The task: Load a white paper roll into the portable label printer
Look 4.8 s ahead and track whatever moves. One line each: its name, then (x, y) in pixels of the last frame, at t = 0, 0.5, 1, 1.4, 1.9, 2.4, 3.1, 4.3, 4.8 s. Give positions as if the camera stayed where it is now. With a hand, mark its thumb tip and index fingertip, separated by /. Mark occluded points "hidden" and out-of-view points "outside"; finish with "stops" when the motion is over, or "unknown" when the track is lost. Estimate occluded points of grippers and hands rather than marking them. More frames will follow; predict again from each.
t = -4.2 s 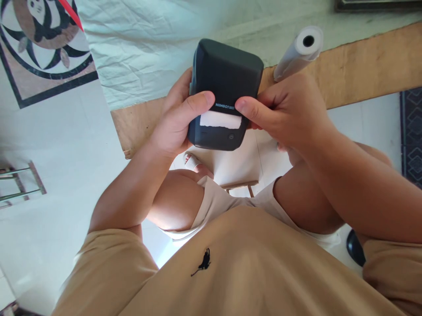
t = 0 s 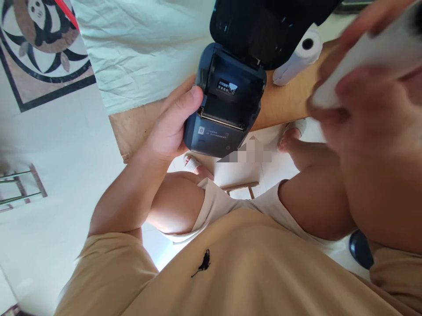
black portable label printer: (228, 95) (231, 94) (229, 93) (230, 92) (230, 92) (227, 89) (219, 95) hidden (222, 88)
small white paper roll: (298, 58) (298, 58) (298, 58) (297, 56) (287, 80) (294, 89) (236, 78) (238, 75) (222, 104)
white paper roll with wide black core: hidden (371, 22) (352, 28) (361, 14) stops
left hand: (198, 82)/(227, 80) (194, 83)/(225, 77) (200, 80)/(230, 78) (194, 74)/(226, 81) (199, 76)/(226, 78) (188, 72)/(222, 82) (195, 76)/(218, 79) unknown

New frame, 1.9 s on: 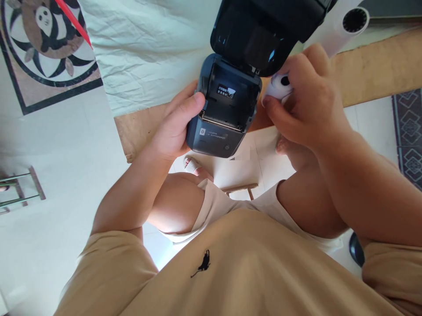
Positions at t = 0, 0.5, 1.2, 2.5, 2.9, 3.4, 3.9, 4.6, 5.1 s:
black portable label printer: (228, 97) (226, 94) (218, 99) hidden (220, 93) (225, 93) (221, 98) (218, 101) (213, 95)
small white paper roll: (280, 86) (284, 95) (233, 85) (235, 82) (221, 108) (226, 109) hidden hidden hidden
left hand: (200, 83)/(225, 84) (190, 80)/(221, 88) (197, 83)/(218, 86) unknown
right hand: (269, 104)/(267, 82) (280, 108)/(279, 72) (231, 100)/(253, 100) (241, 95)/(248, 98) (224, 130)/(234, 132) (275, 83)/(272, 71) (232, 108)/(231, 62) (221, 119)/(227, 69) (276, 110)/(270, 94)

